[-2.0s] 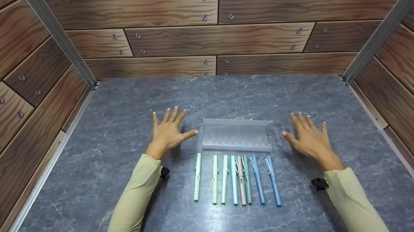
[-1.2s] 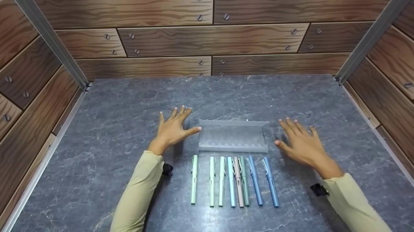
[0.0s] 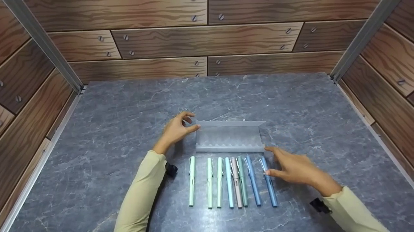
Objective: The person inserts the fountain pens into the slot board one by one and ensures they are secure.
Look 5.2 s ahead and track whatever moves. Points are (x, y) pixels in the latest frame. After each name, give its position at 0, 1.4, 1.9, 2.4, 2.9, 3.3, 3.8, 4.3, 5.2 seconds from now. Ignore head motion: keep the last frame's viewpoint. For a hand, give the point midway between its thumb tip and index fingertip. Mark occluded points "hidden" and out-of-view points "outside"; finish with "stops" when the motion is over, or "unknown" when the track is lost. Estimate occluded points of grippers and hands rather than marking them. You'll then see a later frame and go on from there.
blue fountain pen: (269, 182) (271, 183) (272, 180) (271, 178) (270, 168) (269, 155) (268, 140) (268, 131) (267, 125)
right hand: (269, 162) (266, 167) (266, 164) (267, 163) (268, 153) (269, 141) (270, 127) (270, 119) (272, 112)

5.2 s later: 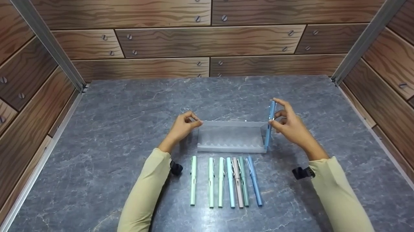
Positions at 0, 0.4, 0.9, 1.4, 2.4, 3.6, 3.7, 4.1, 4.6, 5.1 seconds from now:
right hand: (274, 113) (273, 112) (272, 115) (272, 117) (269, 122) (271, 120) (272, 121) (266, 130) (258, 144) (253, 158)

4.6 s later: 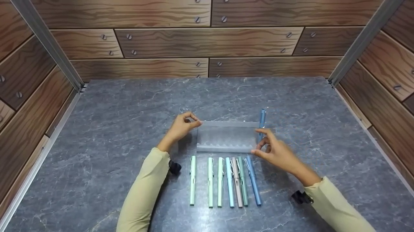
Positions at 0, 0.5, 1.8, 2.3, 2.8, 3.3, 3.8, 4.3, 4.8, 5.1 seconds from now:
blue fountain pen: (254, 180) (254, 180) (254, 181) (253, 181) (256, 182) (259, 182) (260, 181) (261, 183) (262, 177) (262, 172)
right hand: (257, 144) (252, 157) (250, 165) (250, 166) (252, 167) (253, 168) (253, 168) (255, 169) (256, 163) (258, 156)

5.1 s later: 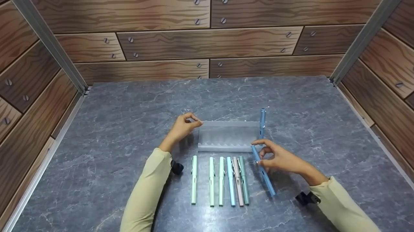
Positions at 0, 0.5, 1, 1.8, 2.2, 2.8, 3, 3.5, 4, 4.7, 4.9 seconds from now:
blue fountain pen: (263, 171) (262, 164) (262, 161) (262, 147) (263, 138) (260, 130) (260, 128) (259, 129) stops
right hand: (259, 155) (261, 149) (261, 146) (265, 134) (268, 126) (269, 119) (269, 118) (267, 119) (264, 123) stops

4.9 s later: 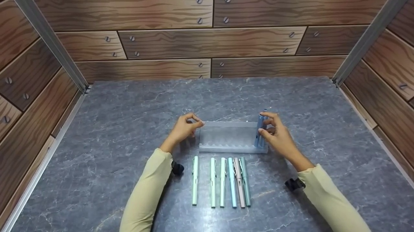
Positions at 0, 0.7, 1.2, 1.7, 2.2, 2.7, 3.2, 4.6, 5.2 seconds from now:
right hand: (264, 125) (261, 123) (261, 121) (262, 120) (263, 119) (257, 128) (253, 144) (247, 164) (247, 167)

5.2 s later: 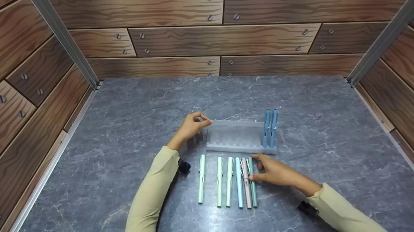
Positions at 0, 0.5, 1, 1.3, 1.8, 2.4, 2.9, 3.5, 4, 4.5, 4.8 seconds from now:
dark green fountain pen: (253, 182) (253, 182) (256, 183) (261, 182) (266, 183) (267, 179) (266, 172) (268, 163) (268, 157) (269, 146) (269, 142)
right hand: (255, 168) (254, 168) (255, 168) (257, 168) (260, 168) (263, 165) (265, 158) (267, 148) (269, 143) (273, 134) (274, 130)

